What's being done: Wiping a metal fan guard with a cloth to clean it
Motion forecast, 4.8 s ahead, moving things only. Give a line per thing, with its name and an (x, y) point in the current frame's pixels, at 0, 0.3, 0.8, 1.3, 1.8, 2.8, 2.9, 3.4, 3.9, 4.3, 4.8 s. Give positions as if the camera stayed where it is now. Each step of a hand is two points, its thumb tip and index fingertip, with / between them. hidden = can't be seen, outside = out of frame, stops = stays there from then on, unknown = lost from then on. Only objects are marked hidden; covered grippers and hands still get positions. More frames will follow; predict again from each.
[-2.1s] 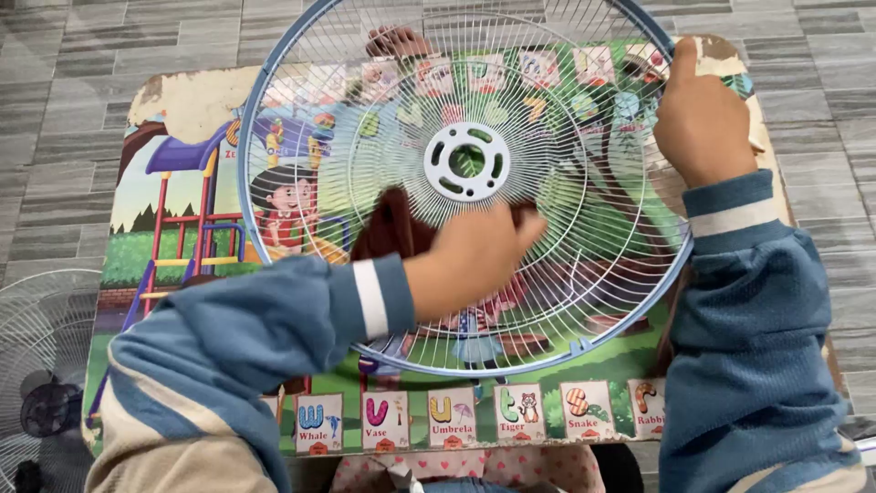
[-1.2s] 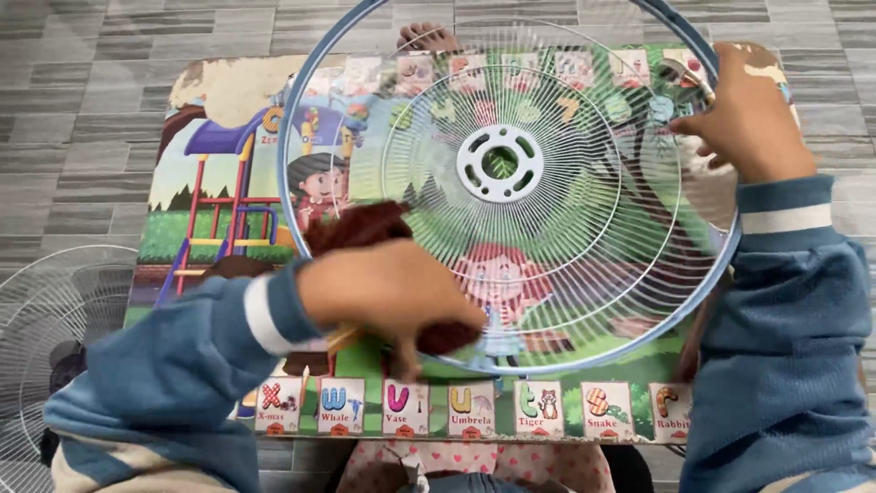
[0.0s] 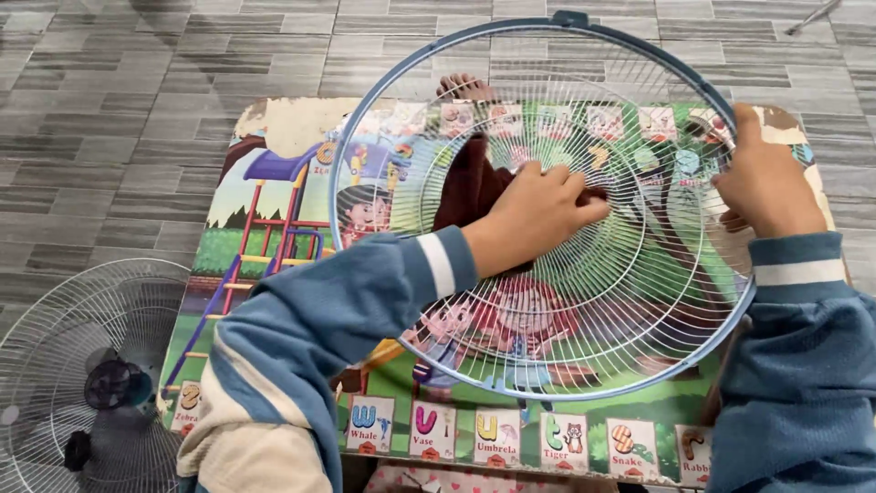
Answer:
blue-rimmed wire fan guard: (537, 196) (529, 200) (530, 214) (543, 205) (557, 200) (545, 203) (545, 204) (539, 212) (538, 208) (513, 191) (518, 192)
dark maroon cloth: (486, 199) (485, 256) (540, 350) (507, 328) (481, 201) (526, 274) (518, 274) (508, 326) (517, 330) (433, 295) (468, 258)
left hand: (580, 215)/(593, 200) (606, 315)/(613, 298) (597, 456)/(647, 402) (512, 399)/(595, 410) (574, 226)/(600, 189) (606, 249)/(630, 242) (597, 271)/(628, 266) (602, 402)/(632, 391) (560, 415)/(640, 396) (430, 340)/(492, 322) (581, 277)/(604, 267)
right hand: (728, 179)/(744, 110) (727, 177)/(744, 107) (730, 183)/(742, 109) (755, 173)/(812, 132) (739, 164)/(756, 103) (745, 162)/(758, 95) (742, 161)/(759, 95) (748, 163)/(756, 94) (744, 161)/(752, 99) (708, 144)/(747, 94) (724, 156)/(725, 80)

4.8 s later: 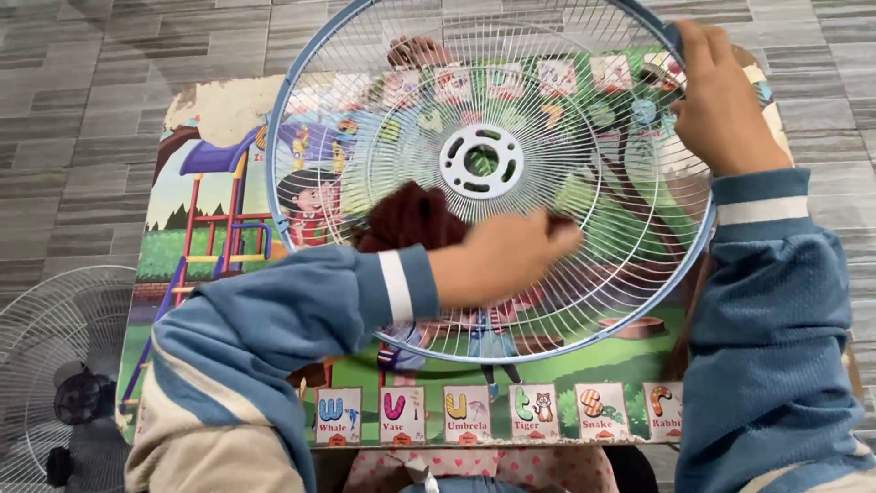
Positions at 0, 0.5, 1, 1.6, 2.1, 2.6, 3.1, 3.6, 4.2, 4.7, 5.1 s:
blue-rimmed wire fan guard: (480, 162) (483, 165) (476, 164) (494, 183) (501, 150) (493, 156) (494, 155) (485, 169) (485, 149) (486, 139) (484, 154)
dark maroon cloth: (431, 236) (459, 286) (456, 270) (466, 313) (426, 207) (423, 248) (461, 232) (469, 297) (412, 271) (425, 168) (466, 286)
left hand: (546, 245)/(569, 231) (570, 205)/(564, 196) (568, 284)/(584, 256) (507, 416)/(572, 383) (476, 211)/(514, 171) (519, 342)/(531, 319) (510, 162)/(515, 152) (612, 354)/(615, 339) (420, 357)/(508, 329) (519, 175)/(528, 168) (584, 342)/(596, 330)
right hand: (686, 103)/(680, 20) (688, 103)/(681, 15) (686, 101)/(675, 32) (682, 102)/(699, 76) (707, 114)/(703, 100) (696, 122)/(703, 113) (698, 123)/(701, 100) (690, 124)/(692, 114) (693, 119)/(725, 110) (675, 107)/(681, 58) (678, 102)/(682, 66)

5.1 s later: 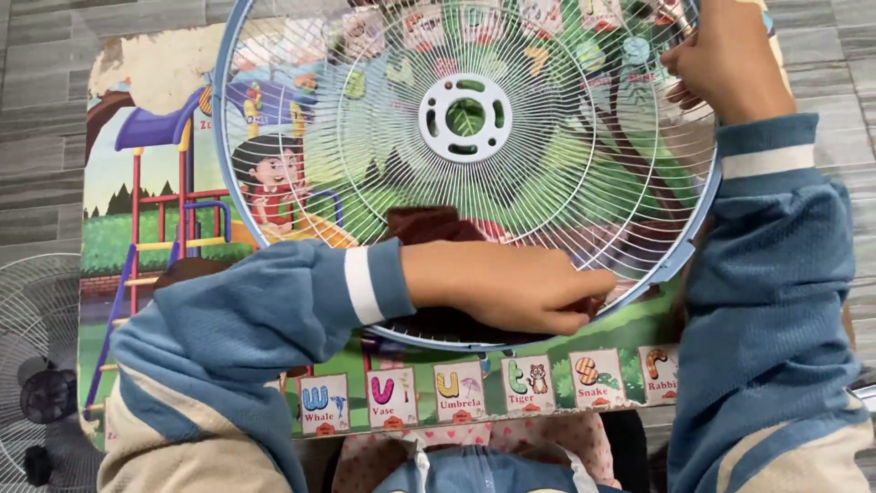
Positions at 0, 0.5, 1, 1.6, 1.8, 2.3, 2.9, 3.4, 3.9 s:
blue-rimmed wire fan guard: (465, 118) (464, 108) (461, 122) (499, 110) (497, 113) (495, 118) (504, 118) (492, 133) (498, 118)
dark maroon cloth: (452, 267) (418, 163) (457, 282) (346, 181) (370, 136) (398, 223) (452, 198) (447, 277) (525, 269)
left hand: (578, 320)/(589, 306) (512, 169)/(527, 151) (556, 375)/(581, 308) (350, 311)/(393, 280) (497, 162)/(501, 97) (503, 322)/(517, 315) (520, 125)/(522, 125) (611, 329)/(613, 312) (580, 256)/(584, 198)
right hand: (674, 49)/(679, 7) (673, 55)/(679, 42) (673, 56)/(677, 6) (697, 58)/(717, 55) (696, 63)/(714, 46) (719, 50)/(716, 37) (720, 46)/(748, 7) (700, 44)/outside (733, 70)/(752, 58)

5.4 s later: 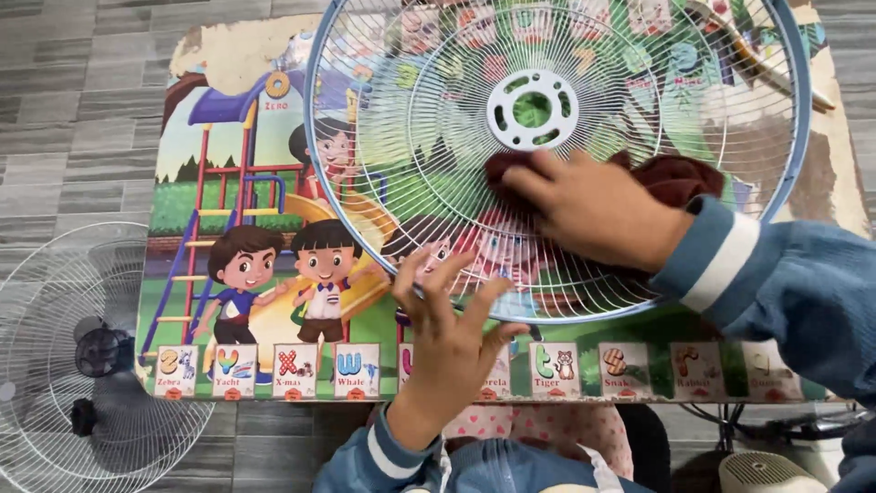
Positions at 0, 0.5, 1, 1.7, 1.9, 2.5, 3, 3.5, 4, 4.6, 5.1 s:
blue-rimmed wire fan guard: (532, 111) (549, 118) (552, 121) (550, 117) (548, 121) (547, 124) (547, 126) (547, 129) (544, 129) (545, 130) (534, 117)
dark maroon cloth: (637, 189) (631, 152) (577, 214) (610, 162) (626, 172) (598, 199) (563, 236) (564, 228) (589, 181) (643, 148) (617, 166)
left hand: (531, 321)/(509, 283) (483, 315)/(472, 317) (488, 318)/(474, 315) (511, 320)/(452, 317) (507, 322)/(457, 313) (512, 330)/(455, 320) (483, 313)/(445, 317) (476, 308)/(443, 317) (473, 310)/(447, 316) (505, 324)/(461, 301) (469, 315)/(495, 321)
right hand: (529, 220)/(508, 169) (525, 163)/(512, 128) (506, 249)/(474, 184) (533, 186)/(475, 156) (522, 199)/(515, 180) (510, 262)/(490, 250) (471, 313)/(470, 305) (478, 310)/(457, 284) (501, 233)/(475, 228) (535, 171)/(526, 157) (517, 223)/(496, 198)

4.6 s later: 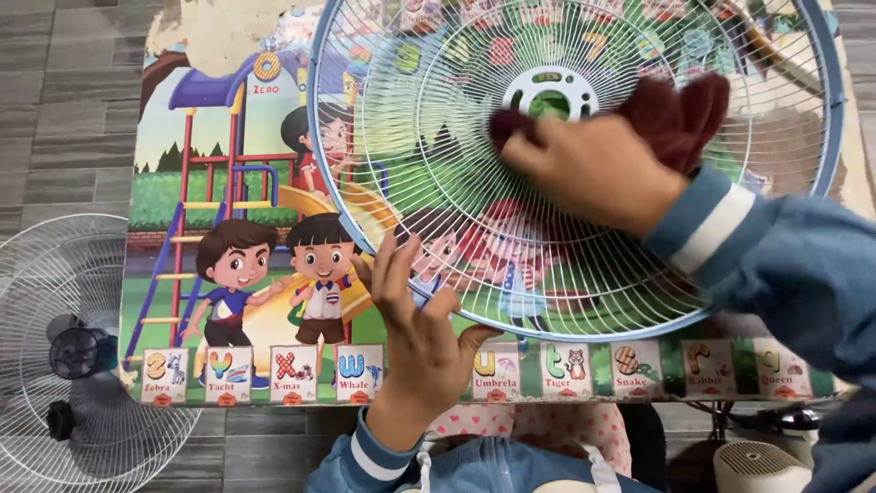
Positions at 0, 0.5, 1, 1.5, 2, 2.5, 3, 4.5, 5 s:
dark maroon cloth: (646, 130) (619, 148) (596, 160) (632, 107) (623, 123) (594, 184) (543, 233) (531, 198) (580, 228)
left hand: (505, 315)/(459, 291) (469, 307)/(496, 312) (485, 308)/(485, 303) (472, 297)/(477, 293) (491, 311)/(497, 306) (516, 344)/(474, 294) (526, 347)/(422, 258) (500, 307)/(440, 299) (460, 308)/(434, 293)
right hand: (533, 153)/(524, 138) (514, 208)/(493, 182) (508, 224)/(488, 214) (546, 133)/(528, 116) (534, 165)/(517, 156) (506, 269)/(484, 245) (442, 317)/(429, 301) (443, 293)/(433, 265) (497, 324)/(489, 309)

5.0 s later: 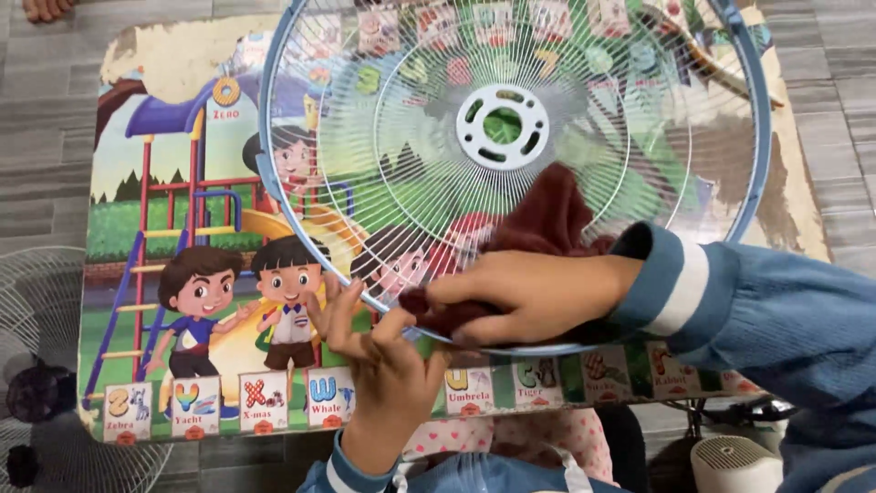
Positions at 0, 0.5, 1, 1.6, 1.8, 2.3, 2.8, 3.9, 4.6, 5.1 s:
blue-rimmed wire fan guard: (502, 126) (503, 136) (497, 138) (500, 148) (494, 152) (487, 154) (497, 155) (497, 155) (491, 143) (497, 147)
dark maroon cloth: (541, 240) (548, 241) (550, 215) (582, 152) (545, 218) (547, 212) (559, 236) (586, 198) (589, 156) (576, 191)
left hand: (434, 326)/(405, 312) (449, 328)/(408, 318) (460, 330)/(416, 314) (473, 333)/(421, 309) (460, 332)/(412, 308) (466, 327)/(431, 312) (462, 314)/(439, 315) (436, 307)/(437, 320) (525, 390)/(529, 321) (491, 336)/(457, 329)
right hand: (468, 339)/(460, 324) (487, 345)/(466, 331) (480, 317)/(465, 286) (505, 187)/(481, 161) (492, 312)/(471, 286) (490, 288)/(461, 248) (516, 225)/(488, 182) (539, 170)/(531, 120) (508, 182)/(495, 144) (525, 156)/(507, 119)

